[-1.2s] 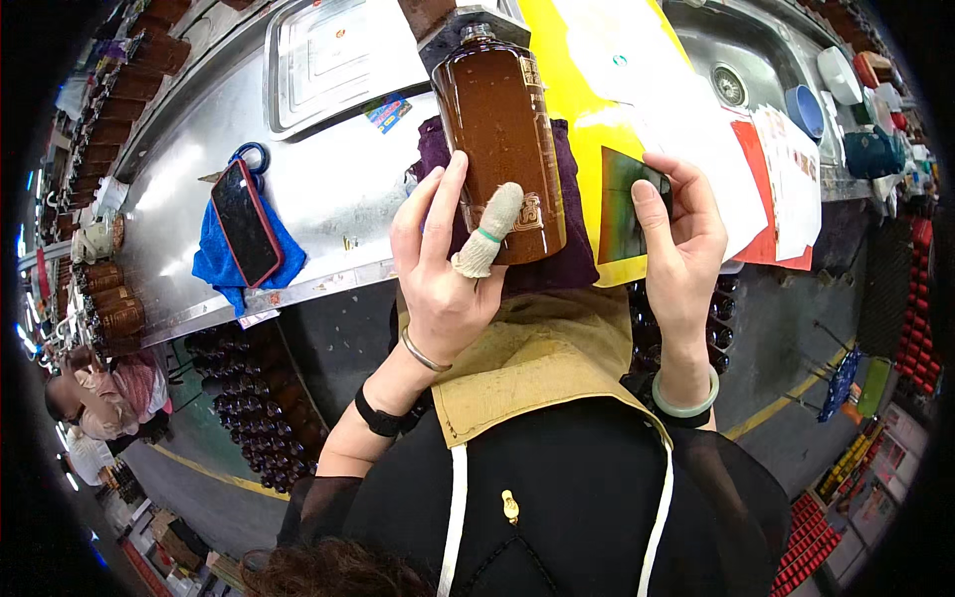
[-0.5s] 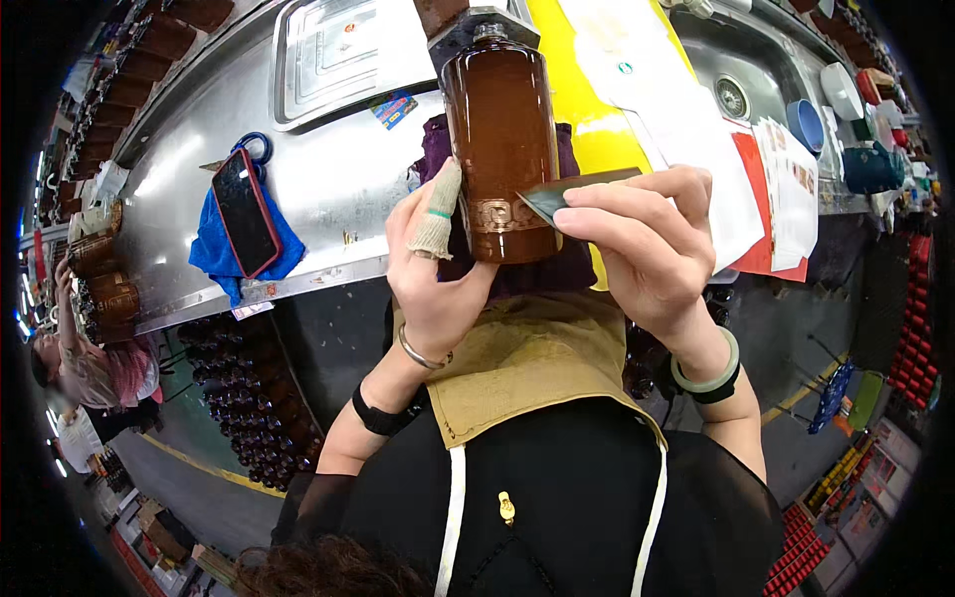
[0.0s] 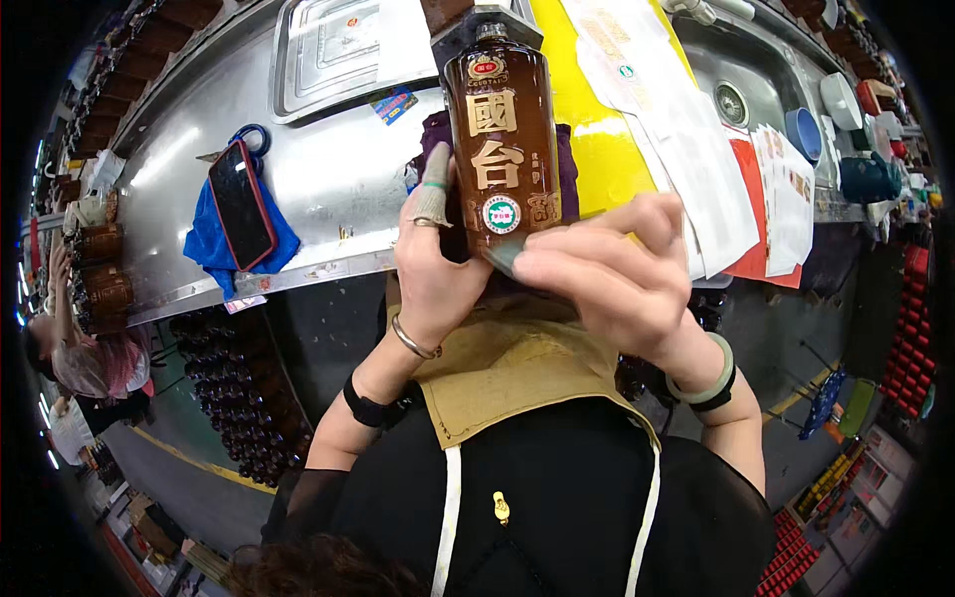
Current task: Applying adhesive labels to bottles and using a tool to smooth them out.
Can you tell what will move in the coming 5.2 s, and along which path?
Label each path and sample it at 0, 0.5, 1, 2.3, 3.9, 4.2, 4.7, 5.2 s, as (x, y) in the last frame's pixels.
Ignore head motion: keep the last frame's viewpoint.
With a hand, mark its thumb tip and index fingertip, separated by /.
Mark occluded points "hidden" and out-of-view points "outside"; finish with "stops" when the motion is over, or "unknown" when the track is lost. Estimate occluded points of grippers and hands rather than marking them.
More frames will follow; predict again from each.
dark green scraper card: (525, 251) (512, 265) (474, 222) (650, 174) (507, 289) (529, 234) (498, 313) (694, 236)
left hand: (502, 233)/(454, 153) (500, 237)/(459, 160) (495, 236)/(450, 156) (485, 240)/(529, 202) (481, 237)/(452, 165) (488, 240)/(459, 173) (495, 241)/(451, 162) (501, 121)/(487, 106)
right hand: (560, 274)/(532, 253) (560, 280)/(531, 256) (517, 259)/(484, 245) (666, 156)/(679, 125) (563, 275)/(534, 258) (557, 278)/(528, 254) (559, 289)/(531, 280) (640, 213)/(661, 205)

